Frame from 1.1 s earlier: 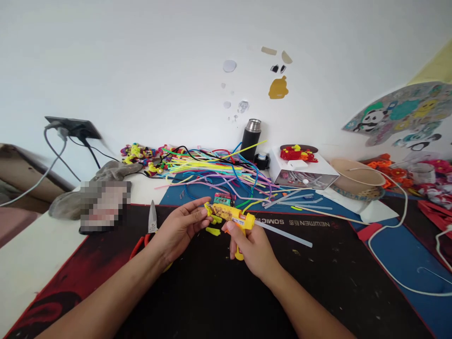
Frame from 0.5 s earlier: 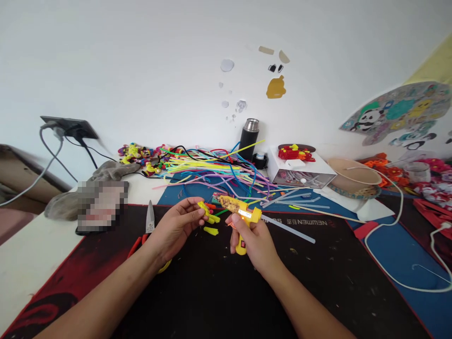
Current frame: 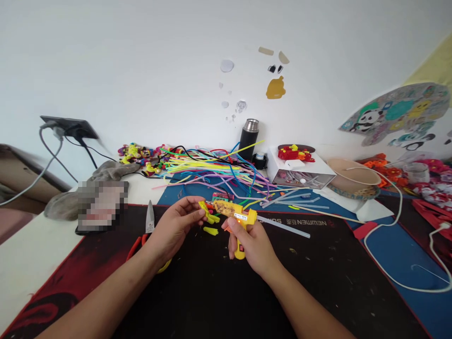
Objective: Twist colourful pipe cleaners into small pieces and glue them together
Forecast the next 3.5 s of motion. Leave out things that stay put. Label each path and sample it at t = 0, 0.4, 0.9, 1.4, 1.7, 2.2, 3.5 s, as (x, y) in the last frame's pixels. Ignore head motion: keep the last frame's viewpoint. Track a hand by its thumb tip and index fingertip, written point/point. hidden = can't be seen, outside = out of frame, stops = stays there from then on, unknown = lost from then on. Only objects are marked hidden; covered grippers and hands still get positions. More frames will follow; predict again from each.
right hand: (227, 215)/(221, 229) (228, 215)/(223, 232) (230, 215)/(227, 233) (230, 216)/(227, 236) (230, 215)/(229, 236) (230, 216)/(230, 238) (229, 217)/(232, 240)

